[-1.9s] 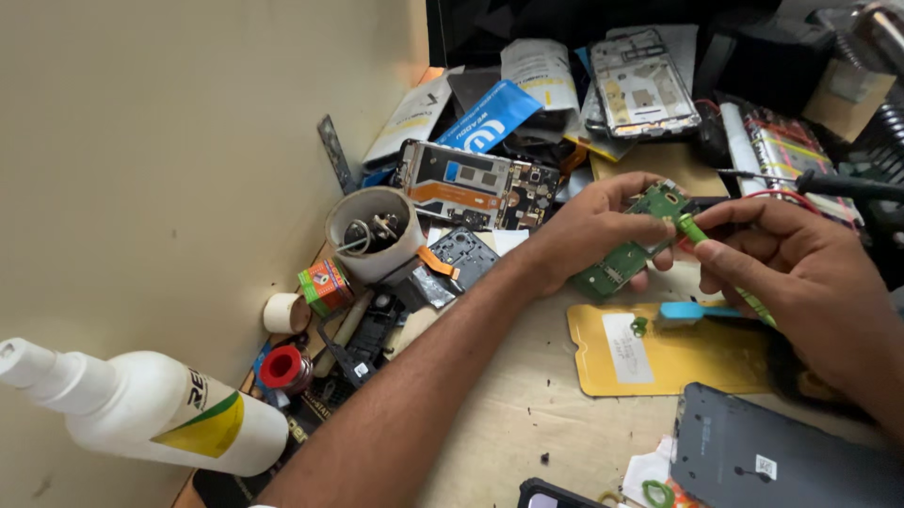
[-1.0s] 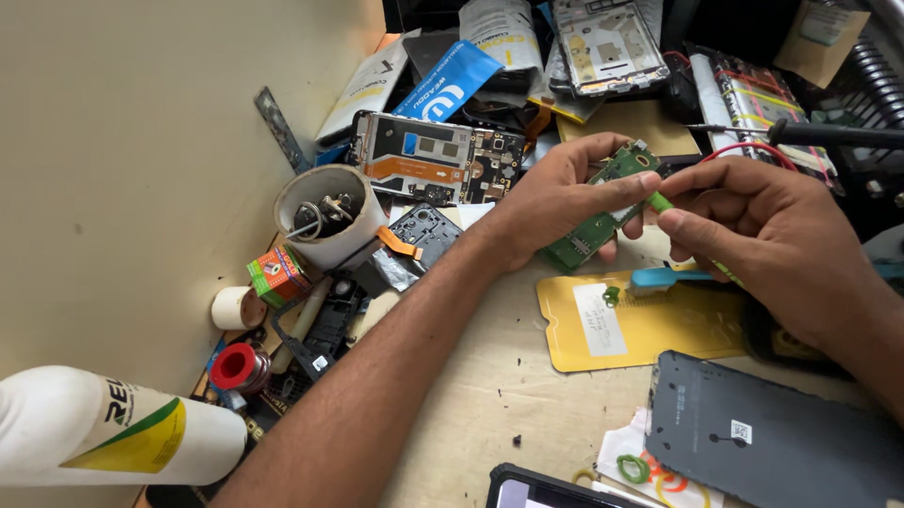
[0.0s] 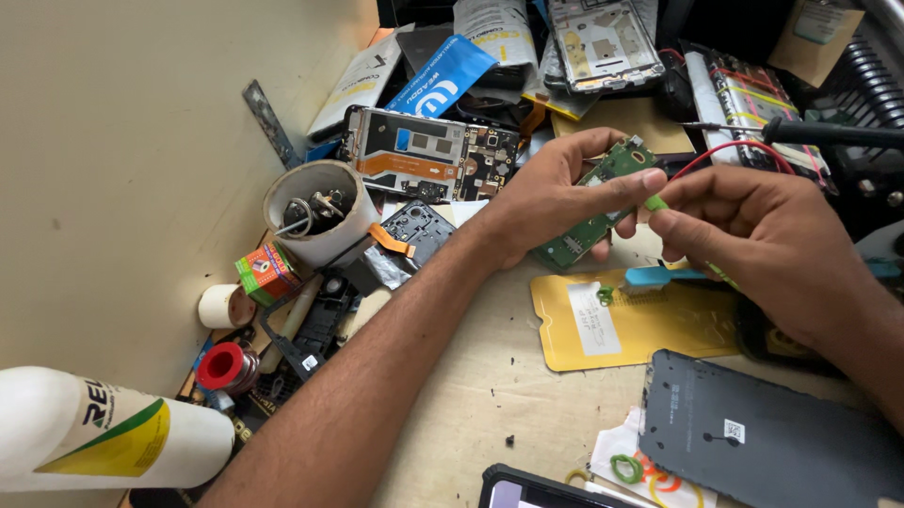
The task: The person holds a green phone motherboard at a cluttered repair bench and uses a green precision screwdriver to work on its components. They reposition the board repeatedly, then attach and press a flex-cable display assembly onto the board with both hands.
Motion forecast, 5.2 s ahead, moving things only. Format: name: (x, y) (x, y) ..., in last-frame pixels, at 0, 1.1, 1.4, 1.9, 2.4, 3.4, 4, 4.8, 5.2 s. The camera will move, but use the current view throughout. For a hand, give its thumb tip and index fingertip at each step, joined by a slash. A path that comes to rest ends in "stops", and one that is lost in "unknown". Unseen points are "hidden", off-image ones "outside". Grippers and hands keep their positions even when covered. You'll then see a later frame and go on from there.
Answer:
green phone motherboard: (596, 209) (581, 208) (574, 207) (569, 205) (564, 203) (561, 202) (557, 201) (551, 207) (551, 208)
green precision screwdriver: (698, 250) (682, 245) (675, 245) (671, 243) (668, 242) (669, 236) (664, 236) (658, 240) (658, 241)
left hand: (655, 182)/(650, 176) (636, 177)/(638, 168) (629, 174)/(630, 171) (623, 169)/(625, 168) (617, 164)/(619, 170) (612, 162)/(614, 170) (608, 161)/(611, 171) (601, 167)/(600, 178) (601, 168)/(602, 177)
right hand: (667, 223)/(655, 210) (650, 215)/(630, 205) (644, 216)/(628, 209) (637, 216)/(625, 206) (634, 213)/(618, 206) (639, 218)/(626, 194) (632, 218)/(622, 193) (623, 226)/(614, 202) (621, 226)/(612, 201)

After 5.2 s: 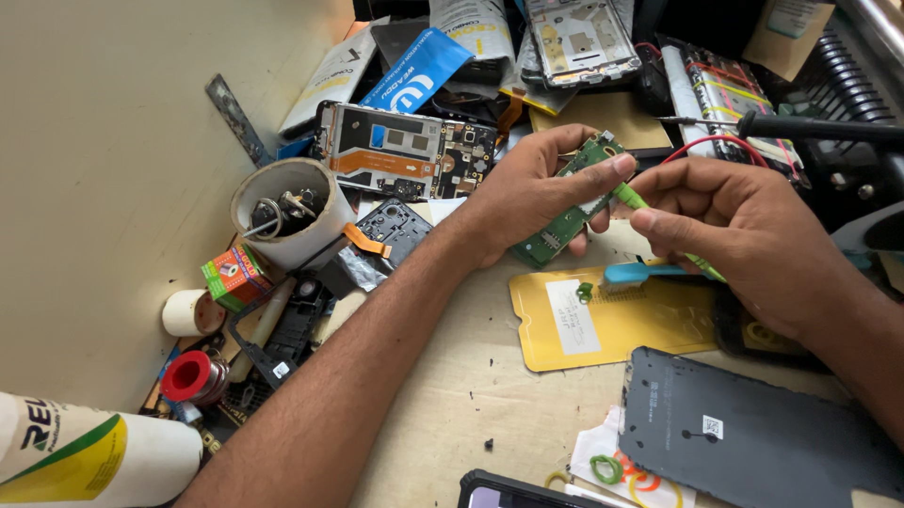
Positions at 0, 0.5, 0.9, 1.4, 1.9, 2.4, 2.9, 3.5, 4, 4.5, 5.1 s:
green phone motherboard: (571, 206) (570, 204) (572, 199) (592, 194) (591, 207) (577, 217) (581, 215) (604, 195) (593, 184) stops
green precision screwdriver: (678, 238) (677, 239) (680, 231) (696, 224) (707, 237) (684, 257) (671, 248) (690, 243) stops
left hand: (625, 165)/(621, 174) (616, 170)/(617, 167) (579, 176)/(609, 145) (572, 158)/(622, 131) (584, 167)/(618, 150) (573, 176)/(597, 162) (596, 195)/(596, 155) (611, 211)/(627, 135) (611, 188)/(619, 140) (622, 195)/(623, 157) (630, 190)/(626, 170)
right hand: (642, 224)/(629, 198) (646, 211)/(621, 198) (661, 216)/(639, 198) (699, 205)/(654, 188) (693, 210)/(660, 203) (654, 236)/(642, 219) (658, 245)/(649, 208) (671, 226)/(649, 186) (673, 224)/(649, 191) (670, 227)/(644, 196) (668, 226)/(650, 189)

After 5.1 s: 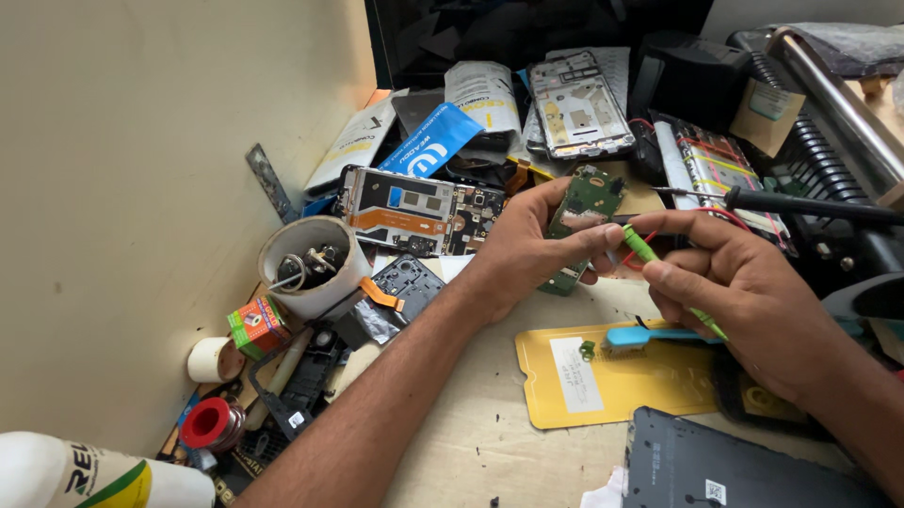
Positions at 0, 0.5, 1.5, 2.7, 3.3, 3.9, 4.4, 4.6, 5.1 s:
green precision screwdriver: (679, 288) (677, 290) (675, 289) (739, 225) (729, 231) (725, 225) (723, 210) (721, 212) (700, 233)
left hand: (617, 235)/(614, 218) (618, 229)/(615, 223) (618, 229)/(614, 219) (602, 238)/(616, 193) (605, 231)/(624, 191) (596, 188)/(614, 199) (600, 185)/(622, 193) (602, 186)/(623, 193) (600, 209)/(619, 188)
right hand: (657, 269)/(641, 235) (650, 269)/(629, 243) (651, 272)/(632, 252) (732, 206)/(681, 217) (714, 228)/(672, 230) (707, 238)/(665, 227) (692, 218)/(652, 216) (690, 222)/(652, 218) (663, 240)/(634, 226)

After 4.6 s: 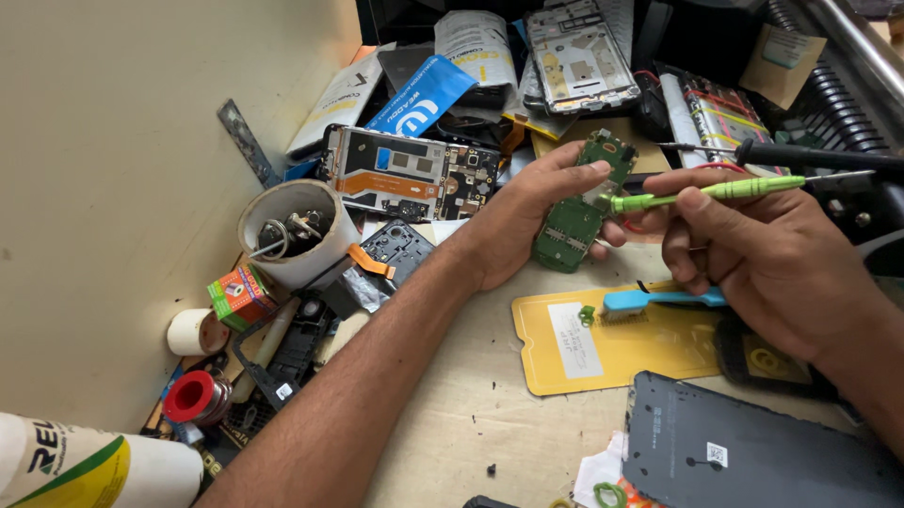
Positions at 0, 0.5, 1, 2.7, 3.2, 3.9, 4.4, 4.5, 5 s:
green phone motherboard: (583, 203) (583, 201) (580, 195) hidden (570, 184) stops
green precision screwdriver: (729, 190) (707, 213) (709, 213) hidden (691, 188) (694, 188) stops
left hand: (605, 164)/(627, 170) (601, 187)/(622, 165) (609, 192)/(615, 166) unknown
right hand: (696, 201)/(656, 196) (667, 220)/(636, 205) (665, 215)/(635, 200) unknown

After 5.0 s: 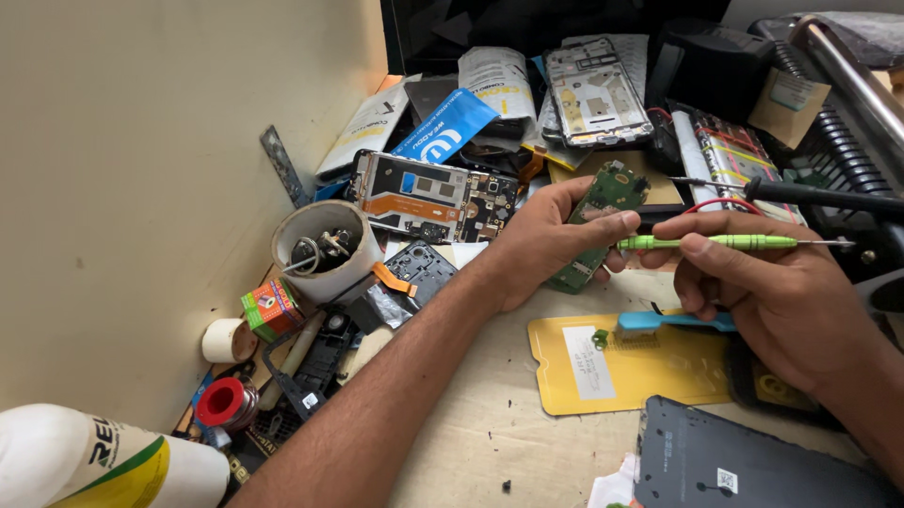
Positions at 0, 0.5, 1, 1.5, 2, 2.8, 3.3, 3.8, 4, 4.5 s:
green precision screwdriver: (726, 243) (727, 241) (733, 232) (734, 228) (732, 234) (737, 226) stops
left hand: (631, 221)/(632, 215) (630, 218)/(631, 215) (627, 234)/(628, 214) (637, 233)/(631, 219) (631, 215)/(629, 214) (632, 238)/(629, 216) (635, 218)/(630, 215) (632, 224)/(628, 214) (628, 229)/(627, 211) (641, 242)/(637, 214)
right hand: (698, 243)/(662, 234) (703, 241)/(667, 232) (706, 230)/(667, 222) (705, 223)/(668, 220) (708, 231)/(670, 226) (714, 218)/(667, 216) (706, 217)/(665, 225) (715, 219)/(676, 224) (714, 218)/(673, 223) (720, 213)/(676, 213)

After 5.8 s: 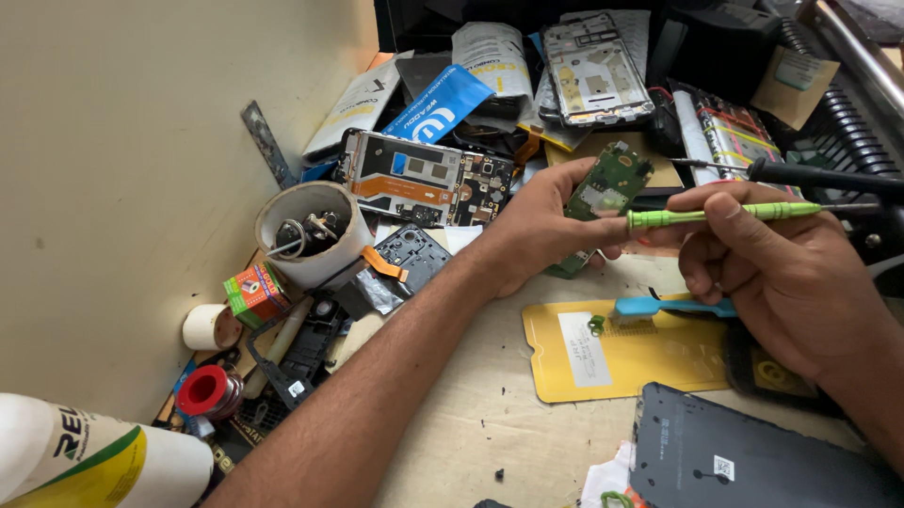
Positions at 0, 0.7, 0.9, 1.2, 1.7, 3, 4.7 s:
green precision screwdriver: (743, 213) (745, 208) (745, 207) (748, 202) (744, 205) (754, 202) (683, 219)
left hand: (635, 225)/(633, 196) (636, 194)/(631, 199) (634, 208)/(632, 195) (640, 226)/(638, 189) (636, 197)/(632, 196) (639, 206)/(619, 152) (619, 200)/(633, 169)
right hand: (724, 201)/(679, 212) (723, 198)/(681, 209) (727, 193)/(682, 207) (732, 189)/(681, 201) (723, 193)/(679, 207) (741, 189)/(688, 203) (650, 230)/(667, 168)

